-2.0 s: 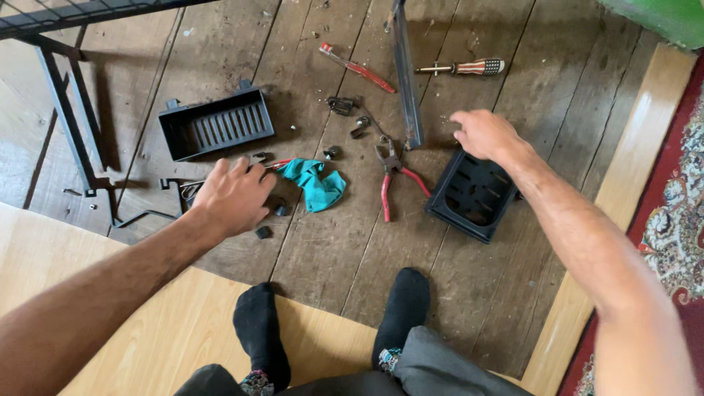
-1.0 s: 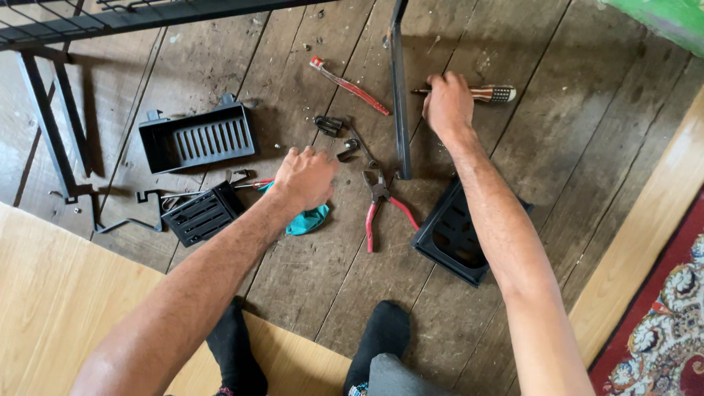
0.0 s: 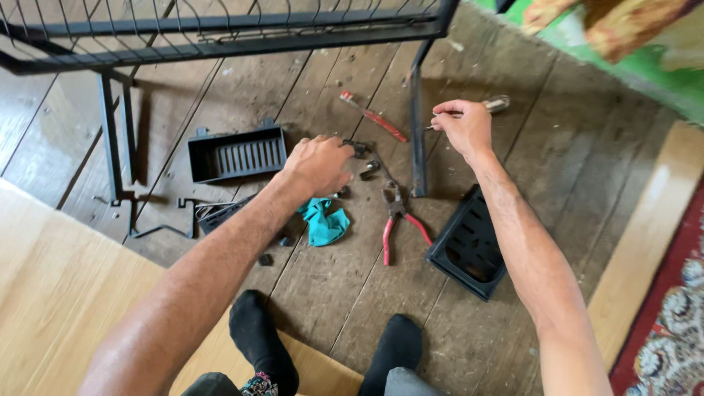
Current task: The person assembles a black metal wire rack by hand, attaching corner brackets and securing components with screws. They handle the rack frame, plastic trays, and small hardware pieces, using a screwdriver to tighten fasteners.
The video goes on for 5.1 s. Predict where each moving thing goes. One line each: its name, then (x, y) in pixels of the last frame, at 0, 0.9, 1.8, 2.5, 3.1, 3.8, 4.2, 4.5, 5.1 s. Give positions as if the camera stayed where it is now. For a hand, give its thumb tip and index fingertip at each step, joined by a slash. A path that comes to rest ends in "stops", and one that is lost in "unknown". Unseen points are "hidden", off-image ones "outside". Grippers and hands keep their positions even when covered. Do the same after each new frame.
black metal wire rack: (225, 20) outside outside outside outside outside outside outside outside
small silver screw: (430, 128) hidden hidden hidden hidden outside outside outside outside
left hand: (347, 181)/(348, 157) (393, 45)/(407, 16) (394, 61)/(404, 45) (414, 97)/(448, 65) (433, 107)/(476, 69) (460, 132)/(502, 25) (479, 131)/(498, 14) (500, 120)/(499, 15) (504, 116)/(496, 28)
right hand: (439, 116)/(435, 110) outside outside outside outside outside outside outside outside

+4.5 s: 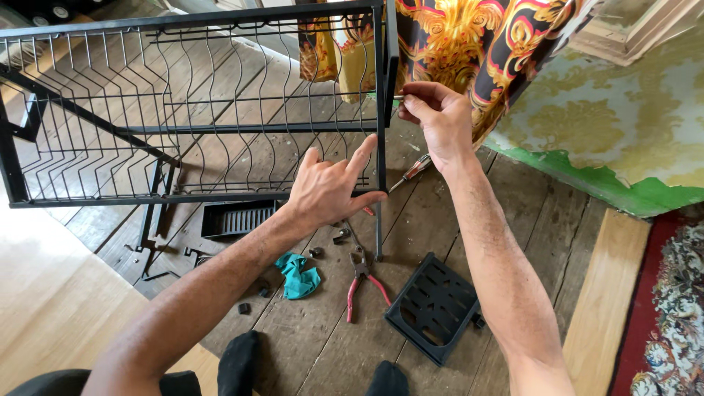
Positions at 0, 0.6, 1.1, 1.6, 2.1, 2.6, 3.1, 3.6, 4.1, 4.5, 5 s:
black metal wire rack: (196, 112) (193, 115) (182, 113) (171, 119) (171, 118) (173, 118) (178, 117) (169, 118) (152, 128) (142, 133) (153, 122)
small silver screw: (398, 98) (395, 103) hidden hidden hidden hidden hidden hidden hidden (408, 77) hidden
left hand: (384, 200)/(369, 133) (384, 197)/(369, 141) (383, 197)/(364, 145) (379, 196)/(359, 147) (383, 216)/(363, 150) (384, 213)/(367, 147) (382, 211)/(367, 145) (377, 213)/(366, 149) (375, 215)/(361, 147) stops
right hand: (409, 96)/(406, 87) (399, 92)/(403, 90) (397, 97)/(403, 95) (395, 96)/(398, 93) (405, 92)/(403, 105) (413, 93)/(392, 95) (411, 93)/(400, 100) (410, 93)/(405, 97) (406, 96)/(405, 89) (420, 72)/(416, 66) (414, 72)/(409, 70)

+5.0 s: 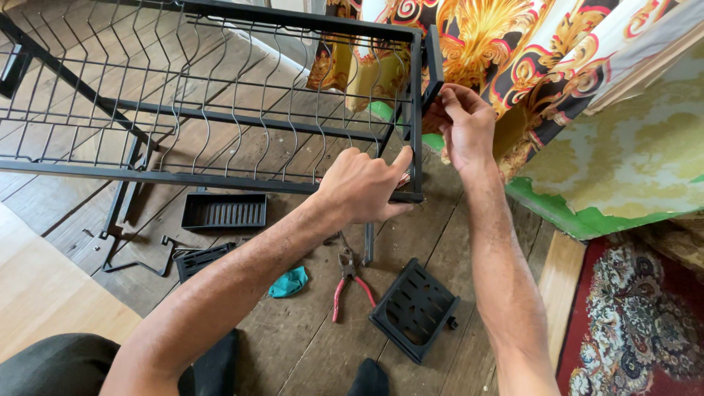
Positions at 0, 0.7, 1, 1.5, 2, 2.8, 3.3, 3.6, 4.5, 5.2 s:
left hand: (408, 212)/(401, 148) (411, 212)/(400, 150) (415, 210)/(397, 154) (422, 205)/(397, 157) (422, 205)/(398, 158) (424, 204)/(398, 157) (423, 205)/(398, 156) (423, 204)/(399, 154) (421, 200)/(400, 154) (418, 210)/(402, 161)
right hand: (448, 91)/(443, 88) (445, 89)/(441, 95) (440, 91)/(445, 86) (443, 92)/(450, 91) (447, 91)/(446, 93) (444, 91)/(438, 111) (442, 90)/(434, 104) (442, 89)/(435, 108) (418, 109)/(429, 105) (432, 106)/(432, 101)

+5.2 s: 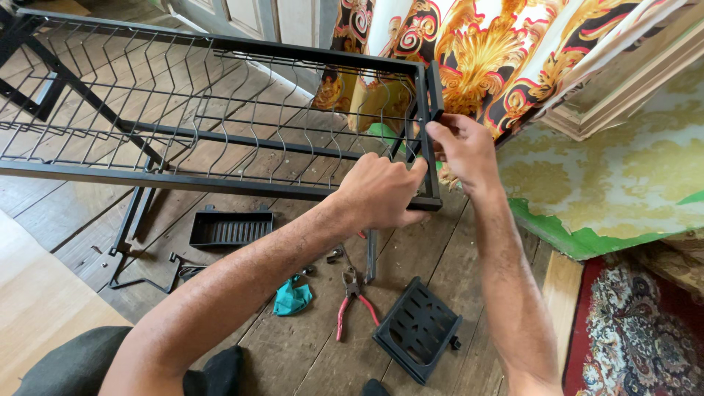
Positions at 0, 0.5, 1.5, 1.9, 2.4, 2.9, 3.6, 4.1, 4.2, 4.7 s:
black metal wire rack: (222, 112) (221, 111) (219, 123) (222, 138) (217, 133) (223, 129) (229, 115) stops
left hand: (421, 217)/(406, 172) (420, 225)/(410, 166) (425, 65)/(425, 65) (422, 68)/(417, 62) (424, 70)/(415, 63) (432, 63)/(429, 59) (394, 89)/(393, 77) (326, 129)/(320, 109) (302, 141)/(296, 121) (212, 175)/(205, 157)
right hand: (433, 124)/(433, 120) (450, 110)/(441, 116) (436, 73)/(420, 70) (433, 76)/(415, 79) (432, 77)/(416, 76) (437, 73)/(420, 72) (446, 86)/(441, 79) (377, 90)/(378, 78) (337, 108)/(341, 90) (230, 155)/(226, 136)

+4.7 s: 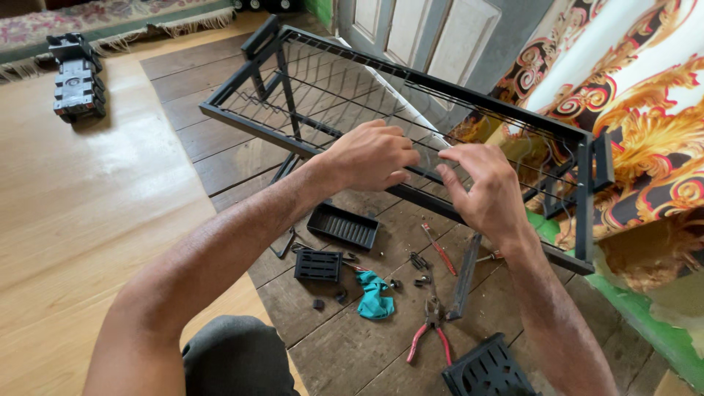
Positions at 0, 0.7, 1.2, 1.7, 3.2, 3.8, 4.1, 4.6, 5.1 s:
small dark screw: hidden hidden hidden (210, 208) (210, 208) (222, 210) (210, 190) (168, 133) (189, 75)
left hand: (405, 180)/(405, 165) (275, 226)/(276, 217) (228, 228)/(225, 226) (234, 240)/(232, 231) (240, 226)/(241, 219) (241, 220)/(240, 217) (232, 202)/(232, 198) (197, 138)/(201, 135) (198, 72)/(206, 79)
right hand: (441, 169)/(444, 154) (277, 218)/(272, 207) (238, 244)/(241, 237) (249, 243)/(252, 238) (249, 223)/(249, 228) (245, 220)/(247, 222) (231, 211)/(233, 212) (179, 202)/(182, 198) (260, 91)/(261, 91)

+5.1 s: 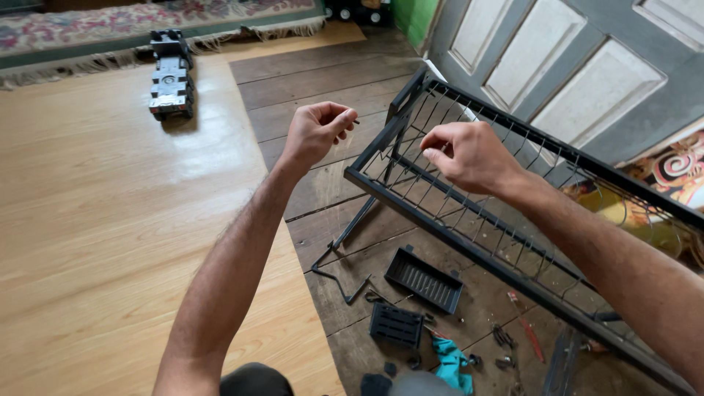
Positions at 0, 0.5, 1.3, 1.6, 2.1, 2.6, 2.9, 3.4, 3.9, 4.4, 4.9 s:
black metal wire rack: (528, 209) (528, 209) (528, 209) (567, 245) (602, 266) (600, 265) (590, 267) (584, 257) (578, 264) (578, 258) (582, 257)
small dark screw: (355, 122) (370, 111) (371, 111) (358, 103) (350, 95) (359, 102) hidden hidden hidden hidden hidden
left hand: (351, 113)/(353, 118) (366, 99)/(365, 110) (382, 121)/(388, 117) (375, 119)/(378, 114) (378, 110)/(381, 111) (385, 123)/(388, 121) (381, 125)/(387, 120) (381, 125)/(384, 120) (383, 126)/(382, 123) (381, 124)/(384, 121) (382, 127)/(387, 121)
right hand: (428, 152)/(423, 149) (450, 124)/(437, 124) (409, 125)/(410, 131) (407, 127)/(406, 143) (408, 131)/(403, 135) (410, 131)/(404, 133) (406, 131)/(401, 133) (401, 129)/(393, 134) stops

